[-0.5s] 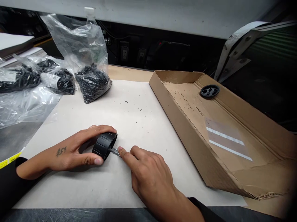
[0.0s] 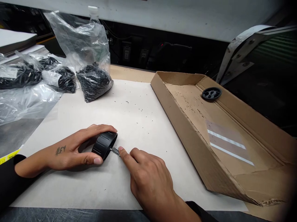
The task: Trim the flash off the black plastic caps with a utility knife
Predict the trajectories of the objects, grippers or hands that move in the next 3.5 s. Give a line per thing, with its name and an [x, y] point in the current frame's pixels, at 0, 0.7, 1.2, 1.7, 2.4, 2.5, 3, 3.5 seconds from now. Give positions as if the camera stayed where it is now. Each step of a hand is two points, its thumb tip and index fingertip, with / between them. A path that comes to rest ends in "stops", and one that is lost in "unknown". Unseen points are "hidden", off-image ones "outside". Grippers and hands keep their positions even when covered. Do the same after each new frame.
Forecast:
utility knife with pale handle: [117, 152] [128, 159] [131, 162] [128, 161] [129, 162] [129, 162] [129, 160] [124, 162]
left hand: [104, 157]/[116, 131] [105, 157]/[116, 131] [103, 157]/[115, 132] [103, 158]/[115, 133] [104, 152]/[117, 133] [104, 152]/[117, 133] [105, 151]/[118, 135] [104, 153]/[119, 135]
right hand: [138, 165]/[120, 147] [131, 158]/[121, 152] [137, 163]/[120, 154] [136, 162]/[120, 152] [136, 164]/[121, 151] [136, 164]/[120, 151] [139, 169]/[121, 150] [136, 166]/[119, 152]

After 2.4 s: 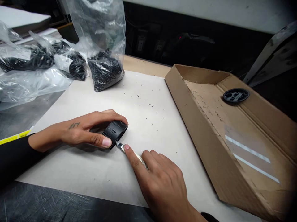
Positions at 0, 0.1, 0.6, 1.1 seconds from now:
utility knife with pale handle: [136, 158] [137, 157] [136, 156] [131, 156]
right hand: [144, 160]/[128, 145] [144, 161]/[128, 145] [146, 166]/[129, 144] [144, 163]/[126, 145]

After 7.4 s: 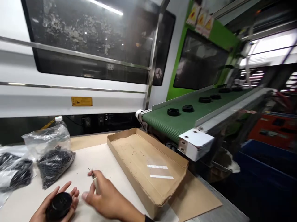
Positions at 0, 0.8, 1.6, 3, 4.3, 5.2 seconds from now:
round black plastic cap: [126, 149] [80, 201] [90, 201] [89, 208] [88, 210] [88, 213]
utility knife with pale handle: [96, 183] [96, 192] [100, 191] [99, 200] [98, 203] [103, 204]
right hand: [83, 200]/[88, 175] [98, 194]/[93, 189] [97, 206]/[97, 188] [94, 212]/[97, 198] [93, 218]/[95, 200] outside/[96, 204]

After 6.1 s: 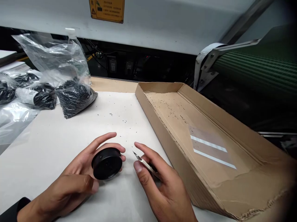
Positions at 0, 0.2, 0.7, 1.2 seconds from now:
round black plastic cap: [107, 164] [111, 165] [116, 162] [116, 163]
utility knife with pale handle: [146, 165] [146, 164] [148, 159] [149, 160]
left hand: [102, 180]/[113, 136] [106, 183]/[115, 140] [116, 178]/[121, 142] [116, 180]/[118, 140]

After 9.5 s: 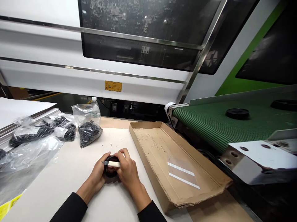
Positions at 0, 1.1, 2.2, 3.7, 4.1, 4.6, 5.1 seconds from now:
round black plastic cap: [111, 167] hidden [115, 159] [120, 159] [107, 161] [101, 164] [100, 159]
utility knife with pale handle: [114, 164] [114, 163] [124, 157] [125, 156] [121, 160] [118, 161] [123, 159]
right hand: [119, 163]/[114, 156] [113, 162]/[115, 158] [123, 155]/[122, 157] [128, 162]/[126, 160] [116, 156]/[116, 160] [111, 158]/[111, 155] [121, 153]/[118, 155]

